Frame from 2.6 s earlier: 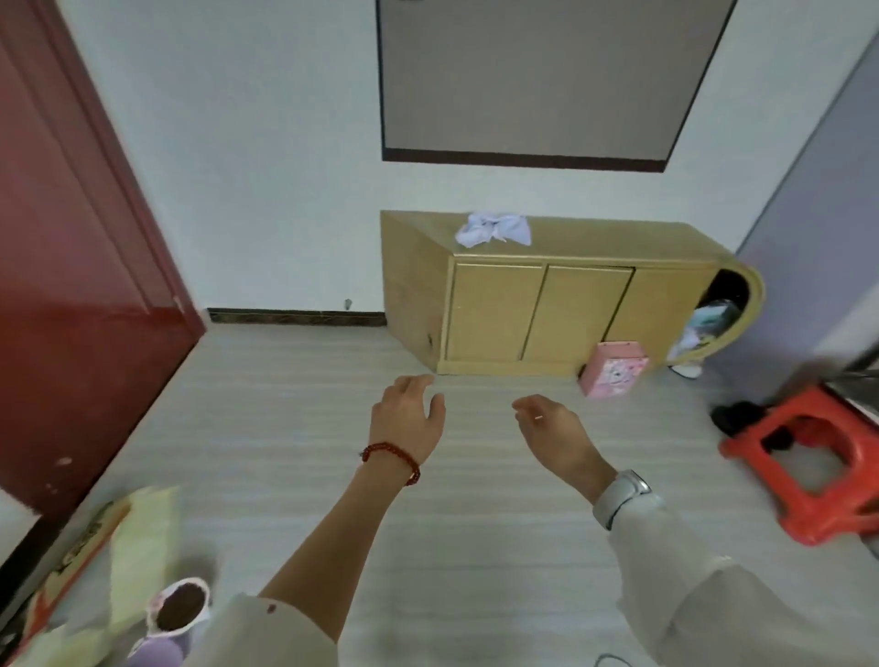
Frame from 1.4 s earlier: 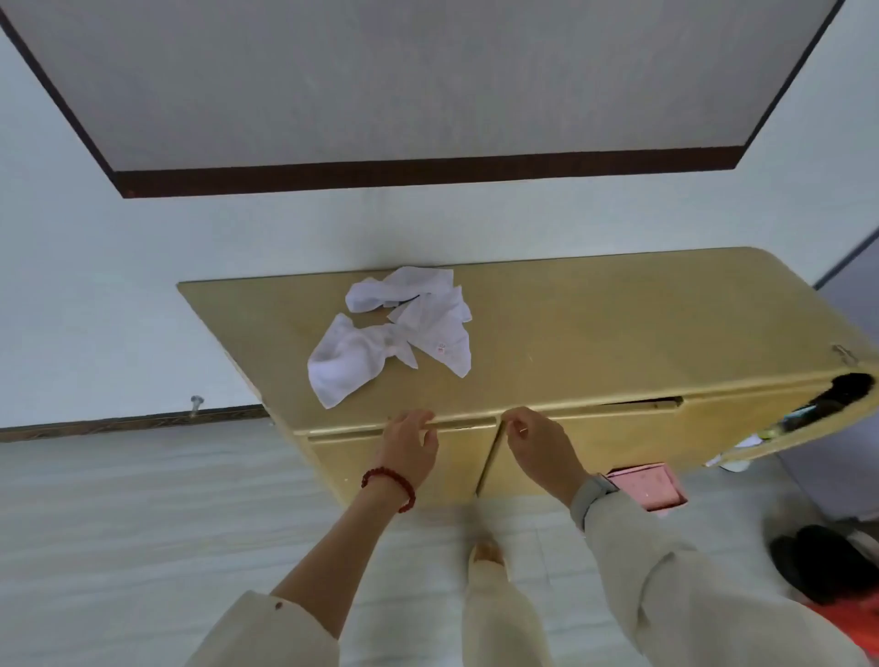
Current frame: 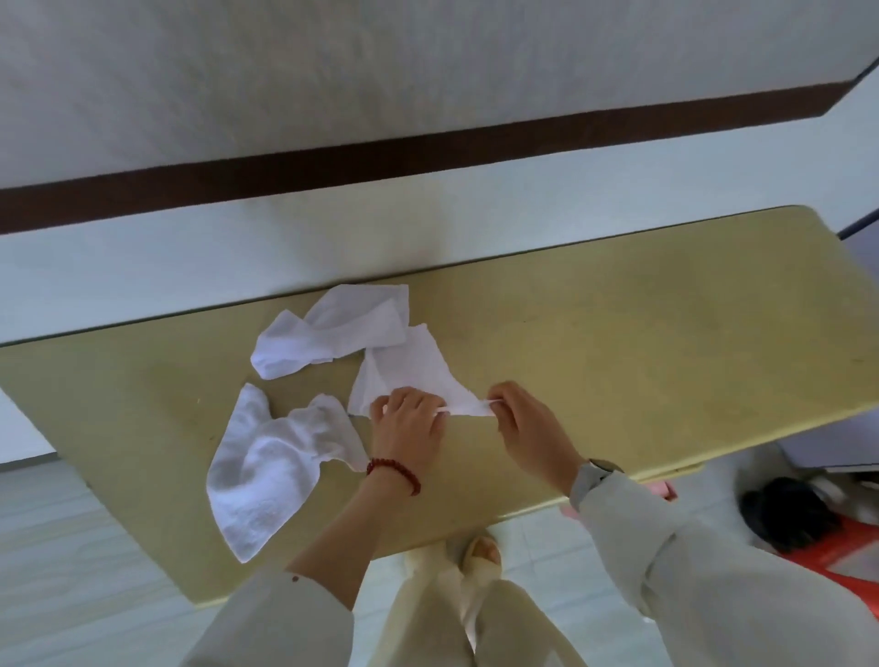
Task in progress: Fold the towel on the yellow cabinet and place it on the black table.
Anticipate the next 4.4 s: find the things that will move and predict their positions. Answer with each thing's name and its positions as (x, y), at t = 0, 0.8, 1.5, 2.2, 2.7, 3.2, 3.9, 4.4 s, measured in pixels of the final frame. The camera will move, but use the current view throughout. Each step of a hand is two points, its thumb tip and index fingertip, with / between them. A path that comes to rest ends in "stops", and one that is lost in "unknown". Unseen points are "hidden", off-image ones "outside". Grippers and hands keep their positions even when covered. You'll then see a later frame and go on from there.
small white towel: (411, 377) outside (714, 359) (695, 357) (708, 347) (695, 359) (668, 348) (655, 355)
left hand: (439, 406)/(443, 398) (798, 207)/(794, 213) (648, 309)/(646, 310) (635, 297)/(630, 298) (667, 305)/(661, 299) (668, 349)/(663, 333) (648, 326)/(646, 319) (637, 350)/(625, 326)
right hand: (496, 399)/(490, 403) outside (805, 369)/(791, 364) (777, 351)/(767, 350) (763, 358)/(753, 340) (734, 370)/(737, 360) (700, 357)/(679, 362) (672, 283)/(664, 282)

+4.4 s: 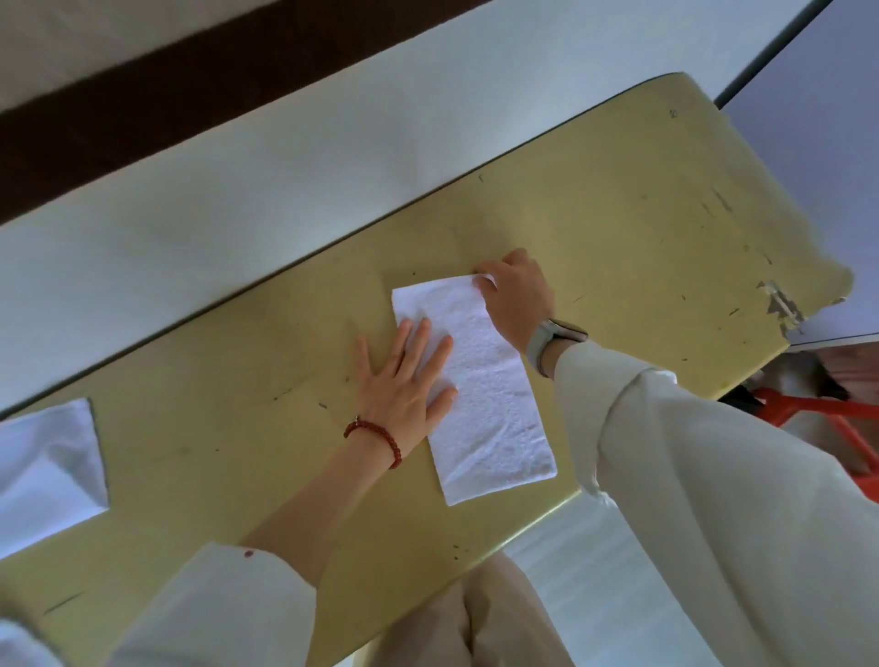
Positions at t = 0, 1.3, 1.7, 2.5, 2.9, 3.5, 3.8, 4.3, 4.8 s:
small white towel: (474, 388) (499, 342) (493, 343) (487, 346) (479, 349) (495, 358) (495, 348) (513, 554) outside
left hand: (448, 388)/(437, 345) (458, 336)/(461, 336) (452, 389)/(455, 391) (455, 343)/(463, 315) (470, 351)/(447, 308) (467, 367)/(450, 317) (468, 356)/(427, 272) (414, 554)/(410, 606) outside
right hand: (483, 272)/(480, 265) (557, 340)/(543, 336) (549, 387)/(534, 382) (526, 345)/(514, 313) (497, 343)/(504, 313) (517, 324)/(531, 311) (545, 327)/(535, 319) (604, 479)/(583, 458) outside

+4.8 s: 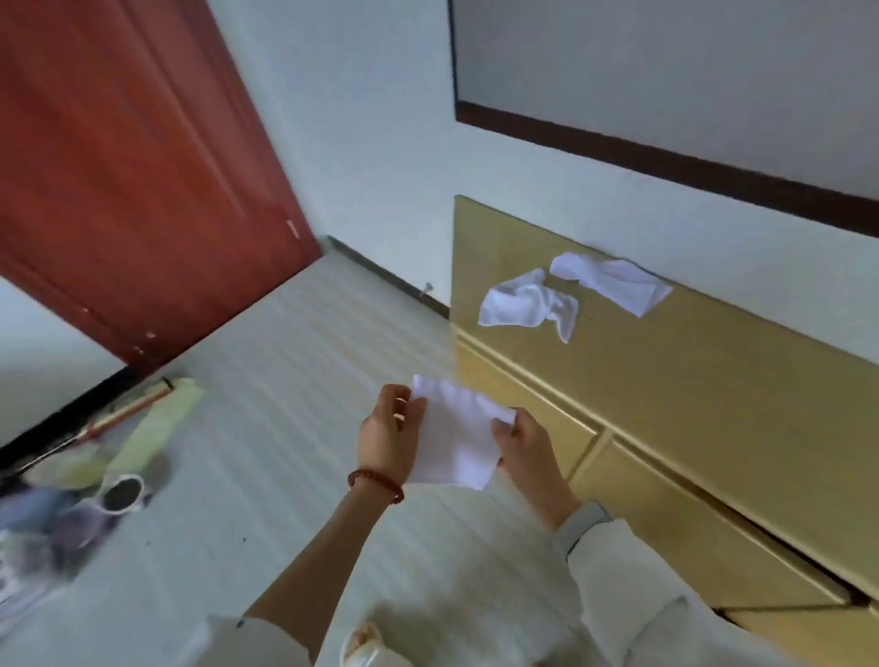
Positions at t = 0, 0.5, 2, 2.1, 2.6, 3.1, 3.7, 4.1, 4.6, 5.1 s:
small white towel: (453, 435) outside outside outside outside outside outside outside hidden hidden
left hand: (416, 399)/(412, 398) outside outside outside outside outside outside outside outside outside
right hand: (494, 424)/(490, 432) outside outside outside outside outside outside outside outside outside

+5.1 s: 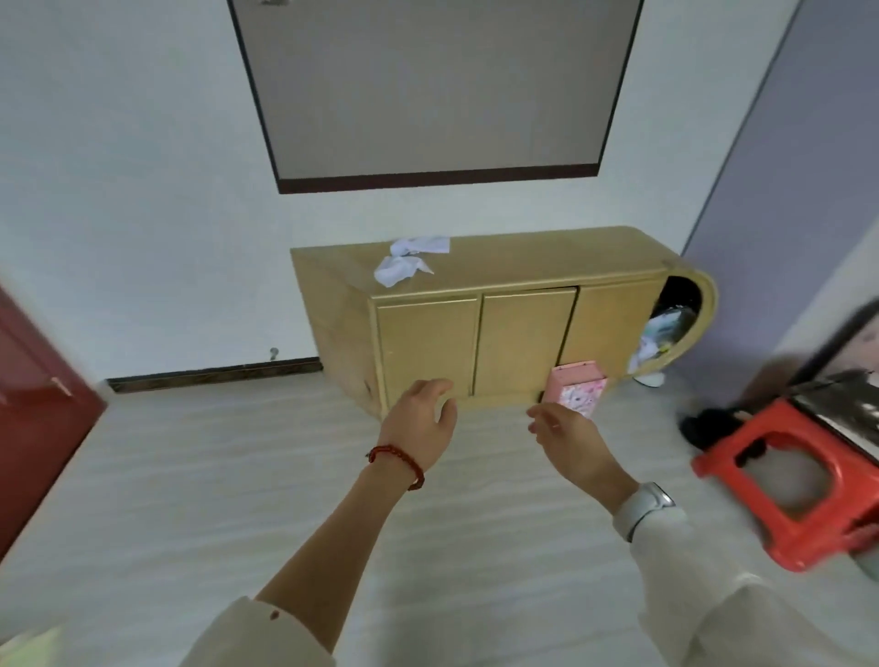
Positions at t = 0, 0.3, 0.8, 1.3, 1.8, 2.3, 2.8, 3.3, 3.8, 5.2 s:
small white towel: (398, 270) (398, 270) (398, 270) (398, 270) (421, 250) (544, 182) (567, 225) (557, 253) stops
left hand: (449, 398)/(451, 381) (443, 292)/(446, 288) (409, 272)/(408, 270) (399, 282)/(392, 280) (409, 247)/(411, 250) (525, 164)/(525, 168) (533, 232)/(535, 236) (536, 244)/(538, 244) (539, 246)/(539, 249) (553, 249)/(556, 251)
right hand: (539, 421)/(526, 416) (511, 303)/(502, 304) (456, 263)/(451, 265) (428, 270)/(426, 270) (454, 254)/(454, 255) (584, 172)/(582, 171) (590, 244)/(589, 241) (594, 255)/(591, 258) (598, 264)/(595, 266) (574, 256)/(573, 255)

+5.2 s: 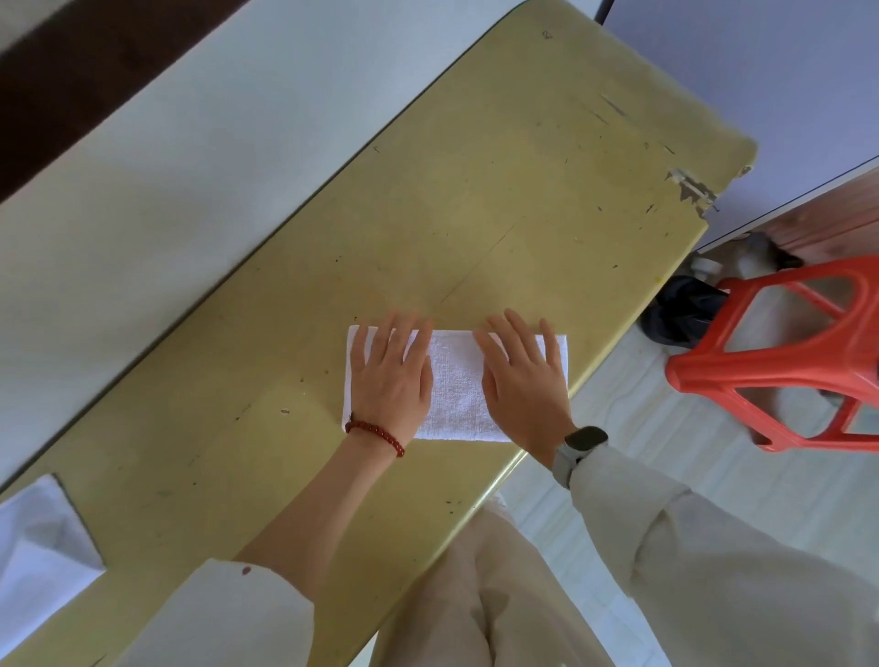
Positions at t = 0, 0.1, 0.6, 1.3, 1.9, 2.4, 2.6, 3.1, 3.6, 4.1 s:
small white towel: (456, 384) (456, 384) (460, 385) (461, 371) (426, 373) stops
left hand: (420, 353)/(424, 327) (421, 369)/(417, 336) (431, 387)/(425, 344) (412, 408)/(404, 383) (383, 433)/(373, 395) (365, 376)/(381, 376) (376, 362)/(370, 384) (375, 350)/(372, 353) (372, 340)/(376, 338) (360, 347)/(369, 344)
right hand: (496, 356)/(484, 331) (491, 376)/(485, 344) (570, 391)/(583, 383) (528, 340)/(529, 343) (398, 404)/(394, 401) (412, 435)/(401, 426) (411, 434)/(408, 434) stops

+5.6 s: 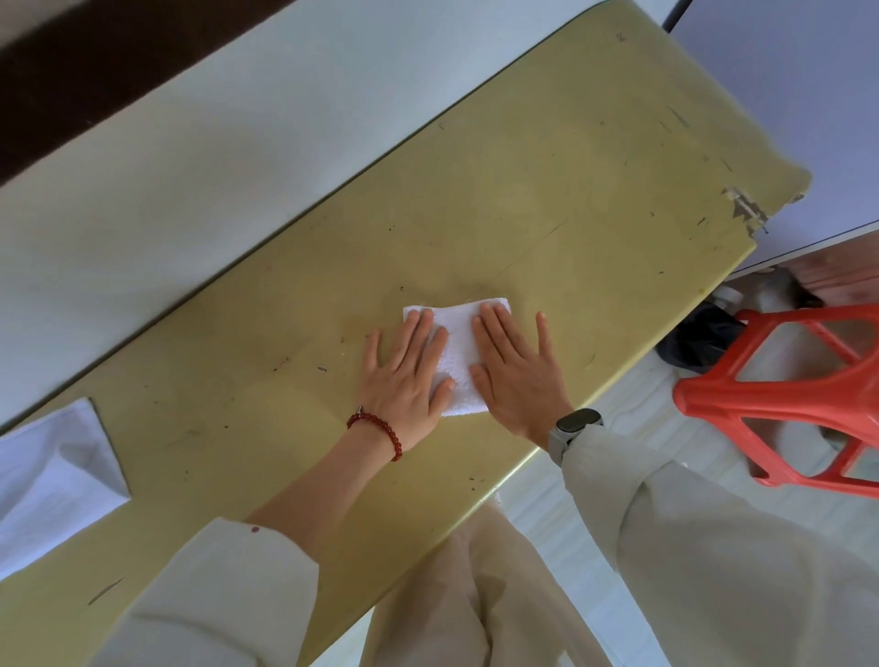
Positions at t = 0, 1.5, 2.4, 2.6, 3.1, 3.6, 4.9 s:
small white towel: (460, 356) (444, 359) (448, 360) (447, 360) (439, 356) (435, 361) outside
left hand: (445, 377)/(434, 333) (438, 366)/(430, 323) (439, 367)/(432, 322) (437, 363)/(432, 322) (460, 407)/(451, 339) (414, 401)/(387, 353) outside
right hand: (479, 353)/(486, 327) (494, 374)/(488, 368) (505, 368)/(496, 349) (522, 363)/(501, 338) (505, 386)/(485, 363) (461, 322)/(469, 332) outside

